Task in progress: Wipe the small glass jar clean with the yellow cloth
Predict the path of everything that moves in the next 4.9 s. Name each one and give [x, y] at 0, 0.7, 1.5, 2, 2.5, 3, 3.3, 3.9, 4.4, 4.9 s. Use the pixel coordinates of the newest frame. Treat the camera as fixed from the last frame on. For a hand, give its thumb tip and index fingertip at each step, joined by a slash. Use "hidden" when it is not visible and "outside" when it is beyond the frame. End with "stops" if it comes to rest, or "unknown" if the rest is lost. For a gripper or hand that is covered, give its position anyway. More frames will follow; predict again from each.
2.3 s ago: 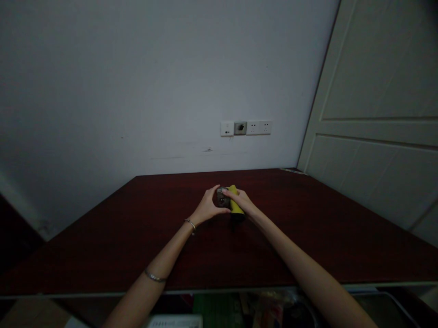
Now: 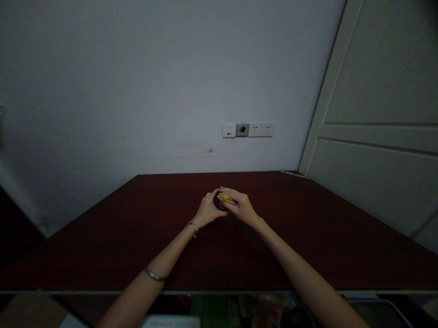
yellow cloth: [228, 200] [235, 200] [235, 202] [235, 202] [234, 201] [224, 207] [229, 199] [234, 199] [230, 200] [234, 200]
right hand: [223, 202]/[218, 195] [227, 193]/[224, 188] [226, 193]/[224, 189] [228, 191]/[225, 186] [228, 193]/[224, 188] [221, 210]/[215, 201] [224, 202]/[219, 196] [226, 196]/[222, 191] [224, 203]/[219, 198] [232, 190]/[226, 183]

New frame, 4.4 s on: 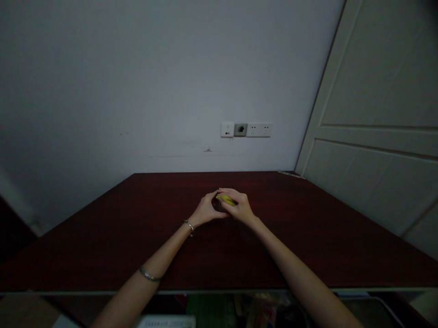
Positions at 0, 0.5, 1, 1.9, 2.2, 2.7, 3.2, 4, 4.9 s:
small glass jar: [217, 202] [219, 196] [215, 193] [219, 196] [220, 196] [219, 197] [222, 198] [221, 199] [218, 200]
left hand: [227, 215]/[224, 193] [226, 208]/[224, 191] [222, 200]/[223, 194] [225, 213]/[223, 188] [227, 206]/[224, 193] [228, 208]/[222, 192] [230, 211]/[221, 189] stops
right hand: [221, 202]/[216, 197] [230, 190]/[223, 183] [217, 210]/[219, 182] [221, 197]/[225, 182] [221, 197]/[225, 185] [222, 194]/[224, 183] [228, 187]/[224, 183] [226, 190]/[222, 185] [223, 197]/[219, 191]

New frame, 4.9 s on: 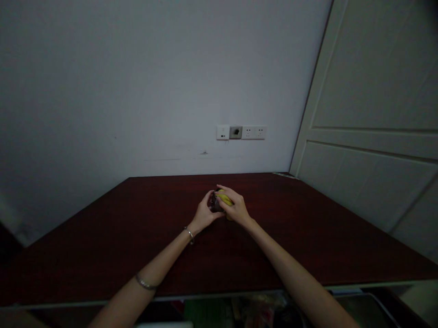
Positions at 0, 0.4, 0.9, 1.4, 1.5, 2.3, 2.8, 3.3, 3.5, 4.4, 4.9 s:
left hand: [225, 214]/[216, 192] [228, 216]/[218, 193] [227, 217]/[219, 193] [225, 213]/[218, 191] [226, 214]/[218, 191] [226, 214]/[218, 191] [225, 211]/[216, 190] [228, 214]/[219, 192] [225, 208]/[220, 193] [223, 205]/[218, 191] [223, 212]/[214, 191]
right hand: [220, 199]/[215, 193] [223, 193]/[219, 189] [223, 192]/[219, 189] [217, 205]/[212, 198] [219, 202]/[214, 195] [223, 194]/[219, 190] [219, 201]/[214, 195] [226, 190]/[222, 186] [221, 198]/[216, 193] stops

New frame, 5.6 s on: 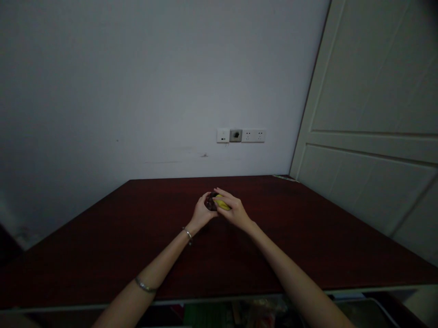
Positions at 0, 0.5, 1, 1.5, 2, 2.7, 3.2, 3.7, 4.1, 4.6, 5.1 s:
small glass jar: [211, 202] [213, 202] [217, 199] [214, 199] [215, 200] [216, 204] [213, 203] [216, 205] [214, 205] [217, 206] [219, 208]
left hand: [221, 212]/[213, 194] [223, 214]/[214, 194] [223, 210]/[216, 193] [221, 208]/[215, 193] [222, 213]/[215, 193] [222, 220]/[216, 192] [222, 217]/[215, 194] [224, 220]/[217, 194] [223, 218]/[216, 193] [225, 221]/[219, 194] [225, 222]/[219, 193]
right hand: [217, 206]/[212, 199] [221, 201]/[216, 194] [226, 191]/[223, 186] [217, 203]/[220, 185] [217, 203]/[221, 187] [216, 200]/[218, 199] [218, 199]/[217, 187] [221, 197]/[215, 190] [219, 202]/[214, 195] [222, 195]/[217, 193] [222, 195]/[217, 194]

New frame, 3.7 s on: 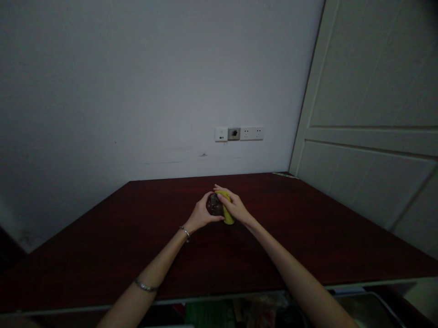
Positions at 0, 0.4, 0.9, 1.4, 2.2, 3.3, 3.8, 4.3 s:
left hand: [223, 219]/[216, 193] [222, 217]/[215, 192] [224, 219]/[218, 193] [225, 221]/[218, 192] [224, 220]/[217, 192] [222, 213]/[216, 193] [222, 213]/[216, 193] [223, 209]/[220, 196]
right hand: [219, 196]/[214, 189] [218, 201]/[213, 194] [220, 194]/[216, 192] [221, 193]/[216, 192] [221, 194]/[216, 191] [217, 204]/[211, 197] [217, 204]/[210, 198] [221, 198]/[215, 193]

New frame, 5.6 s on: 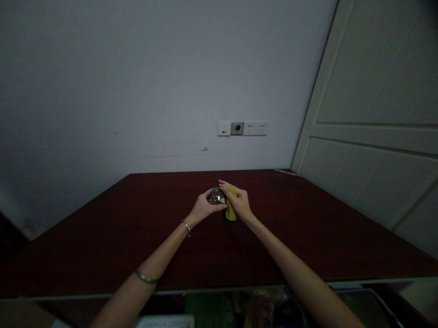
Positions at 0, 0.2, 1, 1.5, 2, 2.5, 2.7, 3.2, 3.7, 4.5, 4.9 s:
yellow cloth: [231, 203] [232, 203] [227, 201] [228, 200] [228, 202] [228, 201] [227, 201] [227, 198] [229, 199] [228, 197] [225, 196]
left hand: [226, 206]/[222, 191] [225, 203]/[223, 194] [221, 206]/[219, 194] [225, 211]/[222, 195] [225, 205]/[220, 192] [224, 205]/[219, 188] [224, 205]/[218, 186] [222, 205]/[217, 188] [222, 211]/[212, 179] [222, 207]/[215, 187] [223, 206]/[216, 189]
right hand: [225, 189]/[219, 186] [224, 192]/[218, 187] [218, 200]/[212, 197] [219, 199]/[213, 195] [221, 197]/[215, 192] [226, 186]/[221, 181] [224, 187]/[220, 179] [217, 199]/[219, 180] [219, 190]/[217, 188] [224, 187]/[227, 185] [221, 193]/[217, 185]

